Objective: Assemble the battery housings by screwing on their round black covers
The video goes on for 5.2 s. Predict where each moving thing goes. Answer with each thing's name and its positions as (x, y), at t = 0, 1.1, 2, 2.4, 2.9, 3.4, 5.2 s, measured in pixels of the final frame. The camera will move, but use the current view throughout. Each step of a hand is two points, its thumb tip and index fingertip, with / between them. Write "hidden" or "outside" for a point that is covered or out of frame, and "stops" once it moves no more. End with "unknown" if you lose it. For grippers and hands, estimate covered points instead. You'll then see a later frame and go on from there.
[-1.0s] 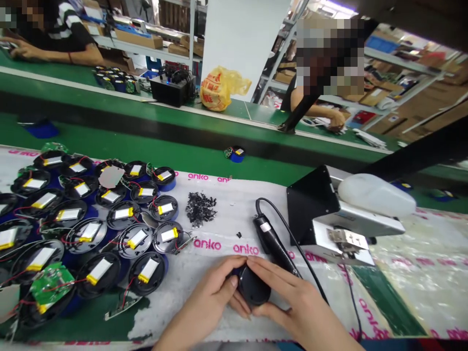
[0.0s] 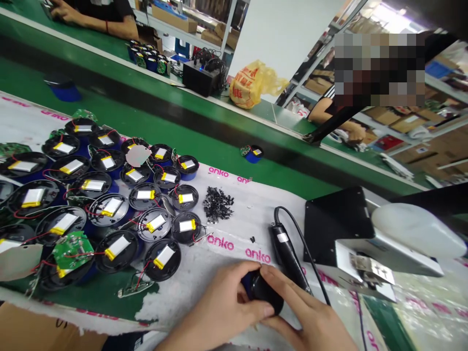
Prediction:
round black cover: (268, 292) (281, 287) (286, 291) (288, 292) (280, 289) (283, 287) (289, 294)
round blue battery housing: (254, 287) (271, 282) (274, 285) (276, 288) (272, 287) (273, 289) (276, 293)
black electric screwdriver: (288, 258) hidden outside outside outside outside outside
left hand: (269, 309)/(272, 272) (306, 287)/(278, 267) (302, 290)/(290, 275) (298, 291)/(294, 278) (283, 289)/(279, 263) (285, 301)/(284, 264) (295, 310)/(286, 270)

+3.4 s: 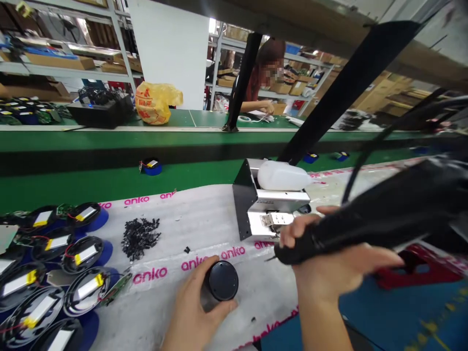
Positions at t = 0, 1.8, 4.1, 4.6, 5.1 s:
round black cover: (224, 280) (230, 283) (16, 179) stops
round blue battery housing: (216, 288) (220, 290) (24, 186) stops
black electric screwdriver: (373, 216) (382, 226) hidden (217, 243) (217, 243)
round blue battery housing: (151, 167) (151, 167) (158, 181) (204, 292) (206, 297)
white plastic squeeze bottle: (283, 176) (283, 176) (283, 176) (273, 175) (291, 280)
left hand: (224, 295)/(217, 258) (232, 298)/(221, 262) (158, 192)/(161, 180) (210, 331)/(213, 263) (218, 340)/(211, 276)
right hand: (415, 246)/(320, 212) (436, 275)/(310, 217) unknown

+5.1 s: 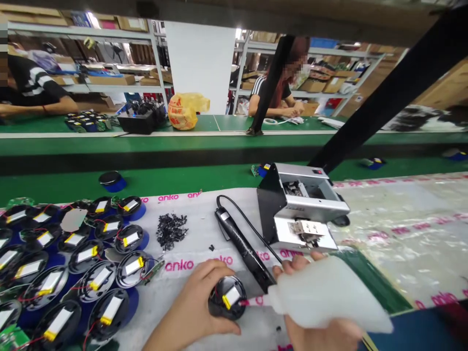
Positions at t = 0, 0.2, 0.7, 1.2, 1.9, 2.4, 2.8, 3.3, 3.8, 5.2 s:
round blue battery housing: (229, 297) (228, 297) (226, 297) (233, 300) (223, 317) (245, 303) (249, 302) (219, 307) (213, 305) (208, 293)
white plastic squeeze bottle: (325, 295) (312, 290) (314, 295) outside (319, 183) stops
green circuit board: hidden hidden hidden (207, 288) (220, 286) (229, 294) (228, 290) (225, 291) (233, 278) (212, 287)
left hand: (241, 341)/(235, 277) (241, 341)/(235, 278) (242, 340)/(235, 279) (204, 305)/(220, 268) (221, 291)/(218, 281) (179, 238)/(191, 228) (178, 239)/(188, 232) (202, 254)/(213, 256) (220, 281)/(221, 278) (203, 264)/(204, 276)
right hand: (352, 320)/(307, 254) (336, 314)/(303, 257) (334, 316)/(312, 264) (384, 226)/outside (243, 286)/(229, 259) (239, 290)/(231, 290) (237, 291)/(225, 288) (243, 302)/(220, 299) (242, 285)/(237, 269) (225, 304)/(210, 289)

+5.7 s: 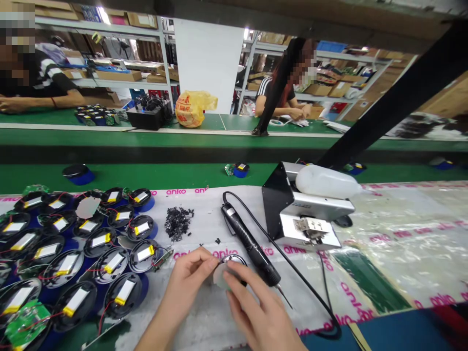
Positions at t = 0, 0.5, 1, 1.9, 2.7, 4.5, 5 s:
round black cover: (344, 221) (344, 221) (344, 221) (344, 221) (344, 221) (363, 218) (267, 288)
green circuit board: (223, 276) (248, 275) (246, 284) (234, 279) (232, 276) hidden (241, 279)
left hand: (221, 258)/(223, 269) (242, 292)/(237, 249) (237, 260)/(233, 258) (237, 270)/(235, 257) (234, 262)/(234, 255) unknown
right hand: (239, 295)/(223, 273) (253, 286)/(243, 258) (251, 296)/(244, 266) (252, 295)/(230, 271) (251, 287)/(229, 266) (358, 220)/(357, 209) (274, 304)/(254, 258)

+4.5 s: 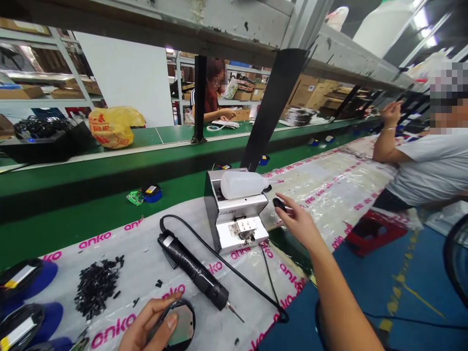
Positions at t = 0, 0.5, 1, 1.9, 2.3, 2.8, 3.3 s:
round blue battery housing: hidden (175, 333) (175, 335) (174, 340) (157, 349) (161, 347) (164, 343)
round black cover: (279, 204) (208, 322) (204, 333) (174, 345) (163, 345) (168, 342) (174, 336)
right hand: (275, 208)/(275, 197) (218, 340)/(188, 297) (212, 347)/(188, 296) outside/(169, 308) outside/(160, 313) outside/(170, 307) (179, 350)/(170, 307)

